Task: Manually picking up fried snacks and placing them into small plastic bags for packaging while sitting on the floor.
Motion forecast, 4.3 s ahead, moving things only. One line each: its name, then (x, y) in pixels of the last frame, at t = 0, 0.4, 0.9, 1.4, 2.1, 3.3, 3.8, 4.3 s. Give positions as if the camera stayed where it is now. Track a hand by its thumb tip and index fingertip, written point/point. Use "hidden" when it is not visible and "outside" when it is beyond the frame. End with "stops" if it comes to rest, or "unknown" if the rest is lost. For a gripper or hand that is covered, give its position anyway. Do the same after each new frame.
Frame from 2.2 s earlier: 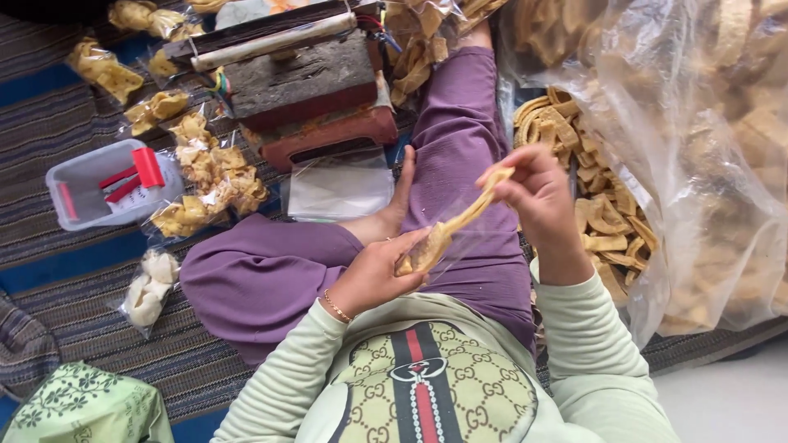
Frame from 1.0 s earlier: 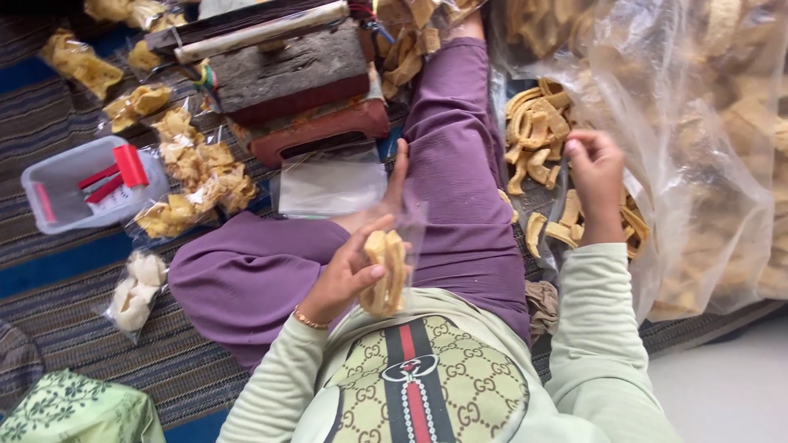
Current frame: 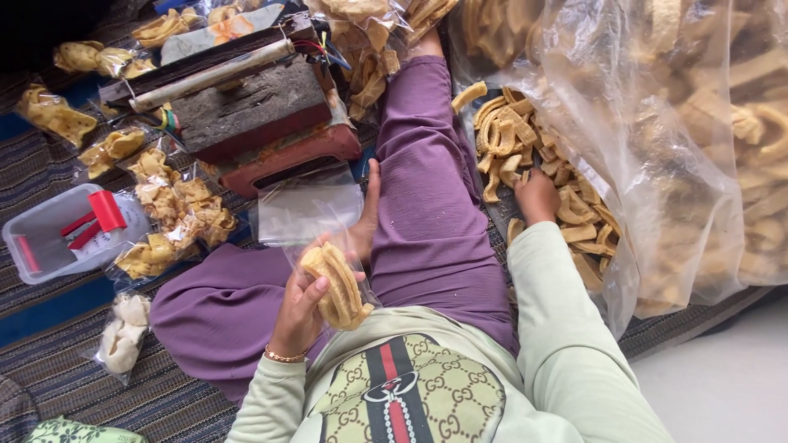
small clear bag of fried snacks: (332, 283) (327, 279) (319, 273) (315, 276) (403, 165) (518, 111) (378, 251) (370, 237)
left hand: (322, 281)/(324, 236) (316, 277)/(317, 234) (309, 271)/(306, 229) (311, 274)/(305, 231) (441, 264)/(419, 216) (457, 273)/(457, 260) (384, 256)/(378, 221) (370, 250)/(363, 206)
right hand: (516, 182)/(529, 173) (534, 176)/(535, 171) (513, 330)/(521, 313) (517, 290)/(525, 279) (410, 134)/(428, 110) (555, 63)/(579, 42) (488, 166)/(490, 150) (532, 195)/(536, 187)

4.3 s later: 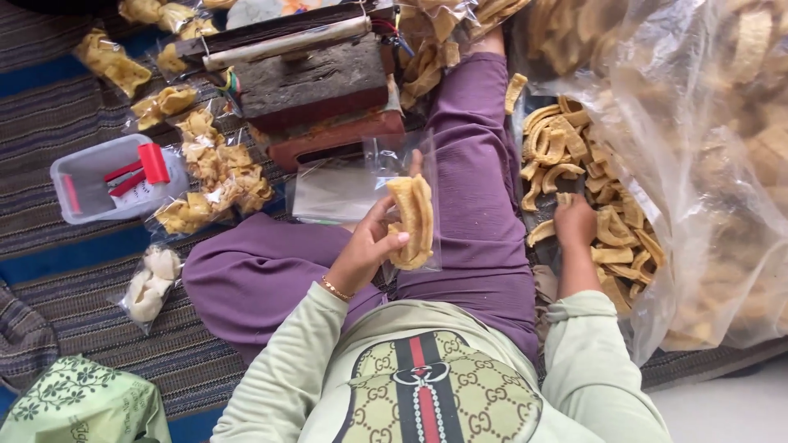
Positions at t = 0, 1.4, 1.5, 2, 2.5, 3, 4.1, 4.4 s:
small clear bag of fried snacks: (410, 219) (383, 243) (380, 249) (370, 195) (334, 123) (337, 123) (350, 242) (339, 257)
left hand: (410, 231)/(407, 188) (351, 237)/(348, 232) (347, 239)/(351, 230) (339, 190)/(339, 184) (285, 72)/(284, 74) (285, 70)/(285, 73) (290, 220)/(292, 187) (328, 249)/(323, 236)
right hand: (564, 207)/(569, 199) (429, 229)/(433, 227) (429, 231)/(419, 233) (391, 183)/(387, 186) (359, 54)/(360, 59) (361, 53)/(364, 56) (369, 272)/(364, 228) (365, 287)/(363, 267)

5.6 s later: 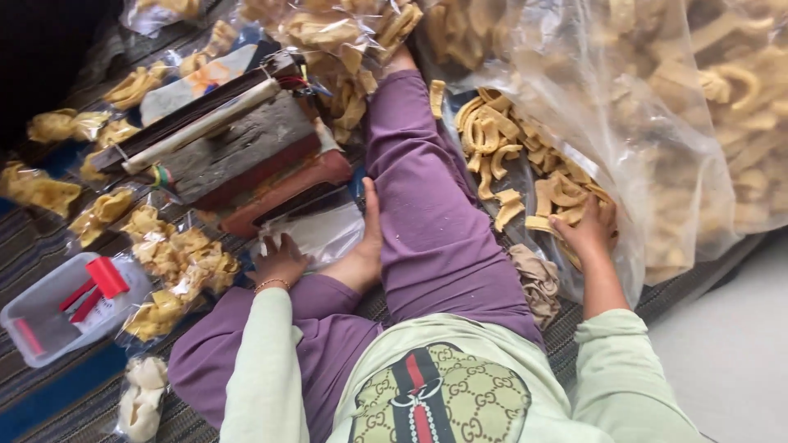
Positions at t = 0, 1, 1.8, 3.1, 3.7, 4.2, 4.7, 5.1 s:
small clear bag of fried snacks: hidden hidden (321, 362) (346, 328) (352, 308) (339, 298) (309, 291) (327, 295)
handful of fried snack strips: (560, 223) (548, 204) (451, 222) (362, 327) (364, 297) (357, 283) (354, 279) (365, 297)
left hand: (307, 255)/(286, 235) (265, 254)/(264, 249) (301, 324)/(308, 308) (320, 316)/(333, 306) (360, 321)/(350, 286) (347, 302)/(333, 269) (323, 304)/(312, 276) (334, 310)/(326, 281)
right hand: (552, 218)/(591, 191) (540, 224)/(540, 200) (455, 236)/(449, 203) (389, 334)/(357, 323) (371, 309)/(346, 290) (368, 289)/(351, 256) (360, 301)/(358, 234) (370, 297)/(346, 268)

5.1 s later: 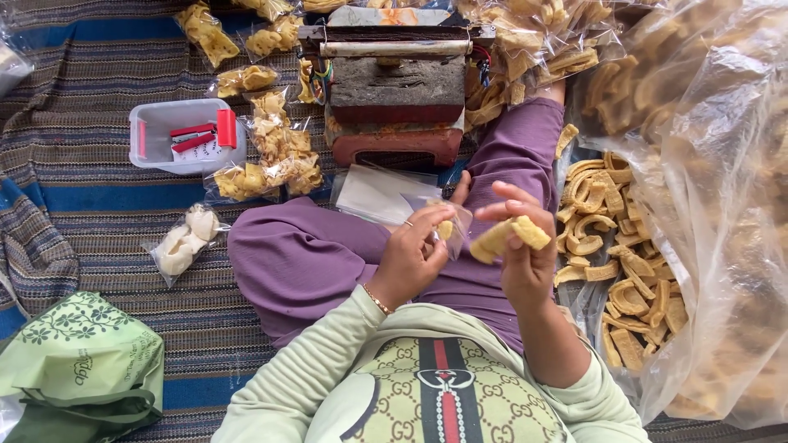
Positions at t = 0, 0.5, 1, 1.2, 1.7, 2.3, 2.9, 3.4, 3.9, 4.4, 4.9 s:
small clear bag of fried snacks: (446, 228) (448, 233) (442, 233) (443, 257) (455, 276) (439, 296) (430, 307) (468, 335) (524, 376) (453, 267) (459, 267)
handful of fried snack strips: (507, 236) (467, 235) (456, 238) (483, 221) (484, 232) (460, 260) (442, 283) hidden hidden hidden hidden
left hand: (441, 244)/(456, 214) (437, 242)/(451, 205) (441, 237)/(455, 191) (449, 282)/(441, 200) (436, 296)/(461, 265) (440, 309)/(453, 277) (451, 306)/(460, 269) (450, 412)/(476, 404) (434, 384)/(488, 263) (459, 265)/(473, 239) (458, 255)/(469, 237)
right hand: (516, 237)/(502, 205) (462, 240)/(458, 209) (453, 241)/(446, 217) (471, 227)/(484, 200) (491, 228)/(503, 189) (480, 247)/(470, 233) (467, 277)/(466, 274) (770, 424)/(746, 416) (580, 371)/(593, 369) (581, 301)/(587, 296) (582, 279)/(584, 275)

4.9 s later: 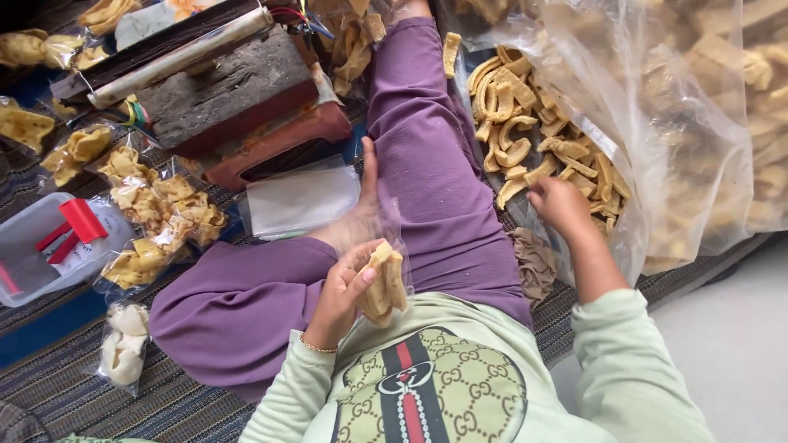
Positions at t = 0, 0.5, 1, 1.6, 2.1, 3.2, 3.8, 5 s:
small clear bag of fried snacks: (383, 278) (366, 255) (357, 264) (365, 269) (382, 261) (372, 261) (354, 244) (326, 289)
left hand: (373, 271)/(384, 238) (360, 255)/(346, 205) (351, 263)/(336, 220) (363, 268)/(350, 230) (381, 260)/(368, 223) (371, 259)/(360, 226) (352, 250)/(334, 205) (338, 323)/(314, 257)
right hand: (530, 200)/(531, 194) (507, 180)/(515, 165) (567, 154)/(563, 140) (517, 139)/(523, 125) (538, 151)/(536, 140) (516, 137)/(529, 111) (519, 135)/(519, 125) (368, 243)/(359, 241)

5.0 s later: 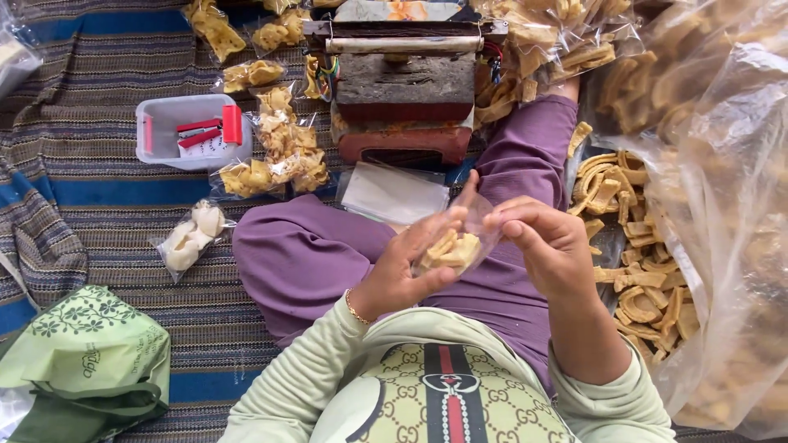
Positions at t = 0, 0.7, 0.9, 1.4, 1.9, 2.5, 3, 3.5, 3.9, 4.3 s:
small clear bag of fried snacks: (452, 247) (440, 231) (432, 234) (438, 157) (418, 128) (415, 128) (409, 260) (421, 281) (432, 303) (448, 292)
left hand: (456, 277)/(458, 216) (407, 214)/(408, 217) (400, 214)/(409, 209) (405, 142)/(405, 141) (391, 68)/(393, 71) (387, 68)/(389, 71) (396, 227)/(401, 227) (373, 256)/(374, 233) (435, 305)/(431, 285) (391, 318)/(388, 260)
right hand: (505, 227)/(496, 224) (490, 223)/(494, 224) (487, 223)/(481, 225) (465, 137)/(461, 137) (463, 71)/(461, 76) (463, 70)/(462, 74) (417, 221)/(416, 220) (417, 310)/(405, 263) (423, 329)/(421, 323) (456, 297)/(454, 298)

